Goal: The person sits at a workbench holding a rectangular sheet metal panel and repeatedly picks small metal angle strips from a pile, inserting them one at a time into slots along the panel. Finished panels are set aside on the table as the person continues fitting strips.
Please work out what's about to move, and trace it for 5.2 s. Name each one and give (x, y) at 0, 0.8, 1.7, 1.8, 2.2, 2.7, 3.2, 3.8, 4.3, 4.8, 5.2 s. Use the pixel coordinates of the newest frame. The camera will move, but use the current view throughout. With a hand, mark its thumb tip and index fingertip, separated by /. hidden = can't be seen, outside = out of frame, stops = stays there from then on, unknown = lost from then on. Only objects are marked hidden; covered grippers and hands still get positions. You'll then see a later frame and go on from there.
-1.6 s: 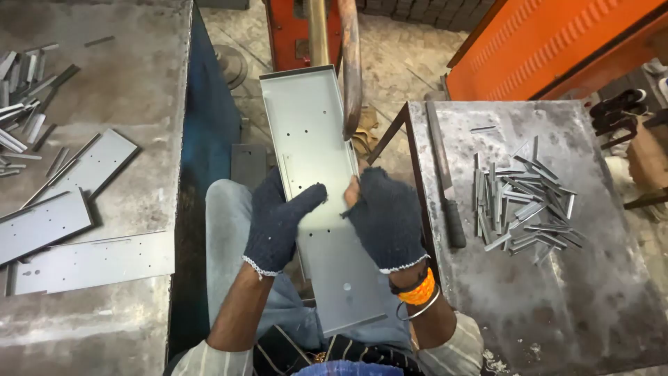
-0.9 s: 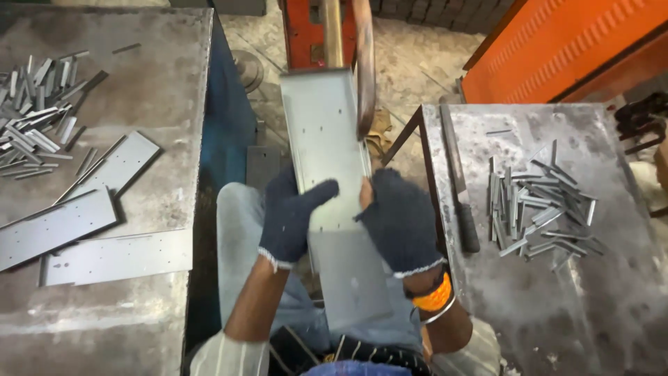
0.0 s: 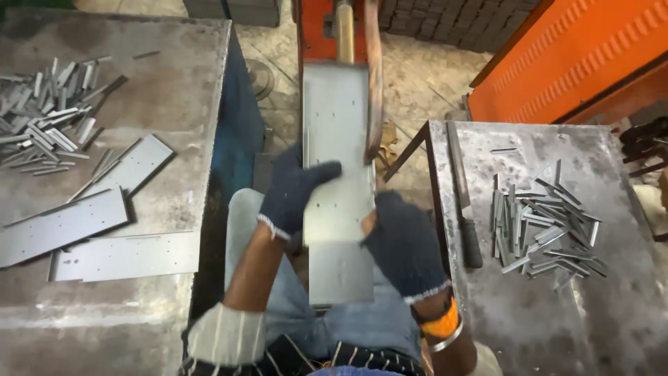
grey sheet metal panel with holes: (338, 184) (114, 335) outside outside outside hidden hidden hidden hidden hidden hidden
grey sheet metal panel with holes: (125, 257) (125, 257) (143, 258) (161, 245) (227, 222) (363, 253) (363, 241) (340, 229) (323, 236) (328, 243) (325, 226)
small flat metal gauge bar: hidden (192, 286) (242, 254) (248, 243) (317, 208) (464, 206) (463, 202) (356, 231) (332, 226) hidden hidden
small metal angle strip: hidden hidden hidden hidden hidden hidden hidden (336, 216) (344, 214) (352, 213) (357, 196)
left hand: (336, 169)/(336, 151) (126, 316)/(120, 325) (182, 269)/(173, 229) (192, 254)/(169, 219) (204, 179)/(210, 174) (347, 222)/(353, 219) (340, 217)/(342, 209) (327, 224)/(330, 216) (325, 230)/(328, 225) (328, 232)/(327, 223) (333, 229)/(315, 207)
right hand: (367, 219)/(376, 207) (203, 287)/(219, 282) (250, 257)/(259, 257) (259, 249)/(265, 250) (325, 214)/(320, 213) (466, 212)/(484, 221) (473, 211)/(482, 219) (339, 236)/(359, 222) (336, 233)/(336, 221) (358, 230)/(363, 222) (358, 218)/(362, 198)

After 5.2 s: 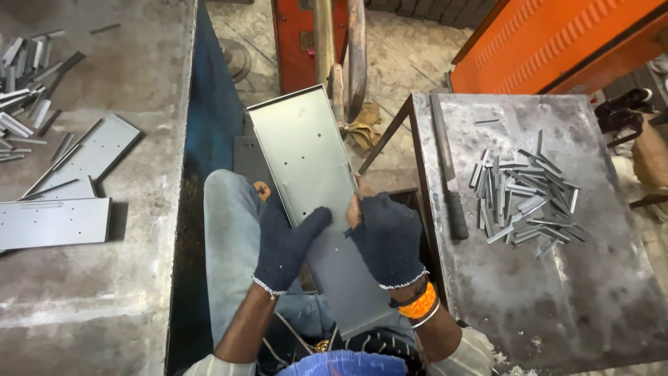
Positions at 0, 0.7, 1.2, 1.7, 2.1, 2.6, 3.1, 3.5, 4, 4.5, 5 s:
grey sheet metal panel with holes: (320, 209) (327, 196) (324, 150) (323, 148) (327, 162) (166, 253) (61, 361) stops
grey sheet metal panel with holes: (67, 190) (67, 190) (67, 190) (67, 190) (67, 190) (67, 190) (67, 190) (67, 190) outside hidden hidden
grey sheet metal panel with holes: (92, 157) (92, 157) (92, 157) (92, 157) (92, 157) (92, 157) (92, 157) (92, 157) (103, 125) hidden hidden
grey sheet metal panel with holes: (48, 223) (48, 223) (48, 223) (48, 223) (48, 223) (48, 223) (48, 223) (27, 220) (34, 189) (85, 197) (114, 241)
small flat metal gauge bar: hidden hidden hidden hidden hidden (212, 239) (188, 265) (195, 267) (190, 263) (161, 208) (175, 232)
small metal angle strip: (350, 179) (358, 150) (360, 136) (360, 151) (359, 157) hidden hidden hidden hidden hidden hidden
left hand: (325, 213)/(305, 191) (325, 176)/(317, 149) (322, 124)/(319, 98) (320, 120)/(320, 103) (318, 144)/(316, 121) (134, 249)/(125, 243) (73, 298)/(4, 298) (41, 211)/(46, 178) (90, 194)/(46, 148) (123, 205)/(60, 174) (153, 245)/(80, 221)
right hand: (351, 202)/(355, 180) (353, 167)/(363, 176) (362, 163)/(370, 157) (350, 174)/(363, 171) (362, 183)/(366, 173) (227, 248)/(245, 246) (201, 267)/(215, 262) (207, 266)/(221, 269) (203, 260)/(217, 266) (171, 211)/(173, 213) (177, 240)/(179, 233)

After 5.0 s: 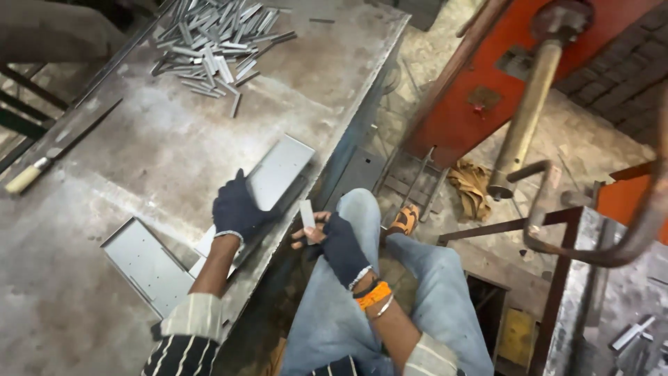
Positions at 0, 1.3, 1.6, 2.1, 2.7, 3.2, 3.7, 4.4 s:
grey sheet metal panel with holes: (256, 198) (483, 304) (487, 303) (490, 295) (482, 291) (488, 304) (524, 287) (522, 289)
small flat metal gauge bar: (308, 218) hidden hidden hidden (490, 289) (529, 303) hidden hidden
small metal angle strip: hidden hidden hidden (506, 291) (515, 288) (524, 284) (555, 259) (557, 254)
left hand: (280, 217)/(240, 169) (473, 279)/(466, 263) (476, 278)/(470, 265) (477, 284)/(481, 280) (464, 285)/(464, 280) (466, 287)/(461, 274) (511, 274)/(501, 249) (511, 264)/(508, 246)
right hand: (309, 227)/(308, 219) (591, 353)/(610, 363) (591, 350)/(608, 364) (510, 314)/(512, 320) (492, 300)/(499, 306) (519, 302)/(533, 289) (549, 280)/(555, 292) (550, 268)/(556, 281)

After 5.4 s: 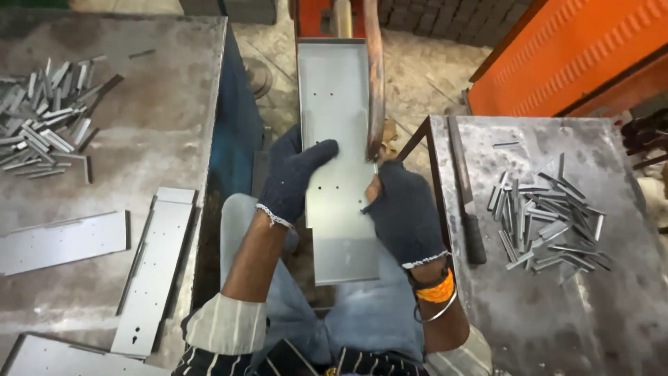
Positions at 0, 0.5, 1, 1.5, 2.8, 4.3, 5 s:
grey sheet metal panel with holes: (155, 276) (155, 276) (155, 276) (155, 276) (170, 258) (349, 247) (334, 243)
grey sheet metal panel with holes: (339, 163) (313, 204) (107, 360) outside stops
small flat metal gauge bar: hidden hidden (186, 303) (181, 290) (243, 232) hidden (359, 226)
left hand: (332, 151)/(331, 136) (303, 198)/(305, 178) (93, 363)/(82, 358) (140, 306)/(73, 305) (141, 237)/(192, 199) (330, 215)/(336, 207) (329, 237)/(333, 230)
right hand: (373, 183)/(381, 182) (333, 200)/(361, 213) (197, 305)/(213, 298) (192, 286)/(192, 285) (251, 240)/(249, 230) (486, 220)/(495, 225) (362, 234)/(367, 229)

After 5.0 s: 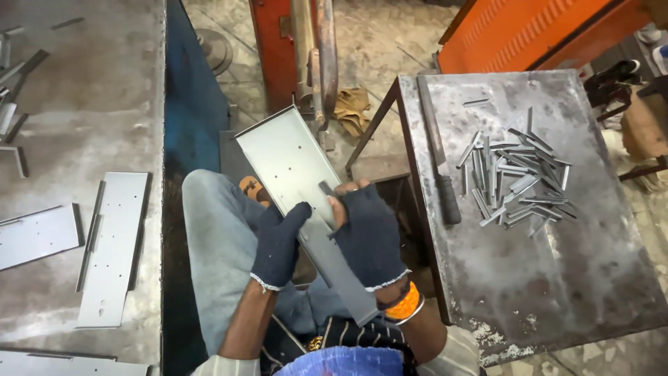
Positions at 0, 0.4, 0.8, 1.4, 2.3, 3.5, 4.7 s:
grey sheet metal panel with holes: (308, 214) (301, 212) (307, 214) (308, 173) (311, 160) (299, 148) outside
small flat metal gauge bar: (329, 191) (309, 205) hidden hidden hidden hidden (117, 302)
small metal angle strip: (322, 217) (326, 199) (331, 182) (334, 136) (336, 120) hidden hidden
left hand: (301, 208)/(305, 200) (300, 208)/(306, 205) (300, 208)/(303, 202) (303, 166)/(300, 147) (306, 148)/(302, 128) (291, 144)/(293, 122) (119, 280)/(53, 285)
right hand: (332, 200)/(337, 195) (316, 219)/(316, 206) (339, 202)/(352, 205) (339, 164)/(341, 127) (340, 148)/(354, 153) (340, 166)/(353, 162) (127, 324)/(117, 315)

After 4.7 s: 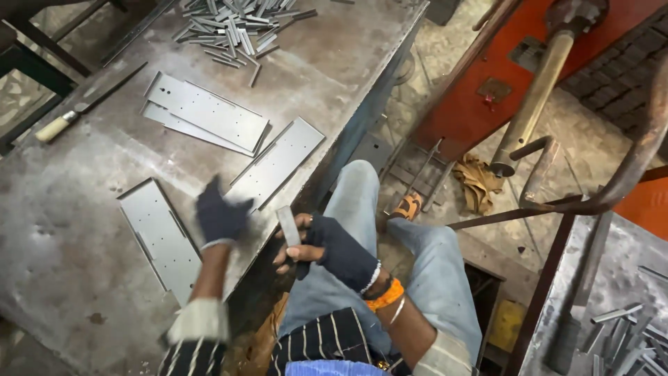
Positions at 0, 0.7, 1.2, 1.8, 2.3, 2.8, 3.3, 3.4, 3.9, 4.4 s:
grey sheet metal panel with holes: (271, 170) (280, 196) (386, 209) (482, 296) (457, 242) (457, 250) (464, 257) (465, 258) (495, 239) (502, 241)
small flat metal gauge bar: (289, 228) (348, 218) (468, 256) (473, 264) (478, 272) (477, 254) (521, 270) (516, 267) (539, 252) hidden
small metal angle strip: hidden hidden hidden hidden (479, 248) (494, 247) (513, 246) (513, 244) (542, 226) (553, 224)
left hand: (254, 201)/(216, 175) (297, 208)/(247, 179) (385, 192)/(385, 184) (488, 271)/(485, 265) (456, 247)/(459, 244) (451, 258)/(454, 256) (451, 251)/(451, 244) (457, 252)/(456, 242) (502, 233)/(500, 210) (505, 224)/(503, 206)
right hand: (290, 250)/(280, 237) (347, 241)/(339, 222) (478, 259)/(470, 268) (576, 319)/(584, 324) (475, 280)/(488, 274) (489, 266)/(490, 263) (515, 273)/(544, 266) (509, 273)/(526, 271) (531, 248)/(539, 259) (534, 242)/(547, 253)

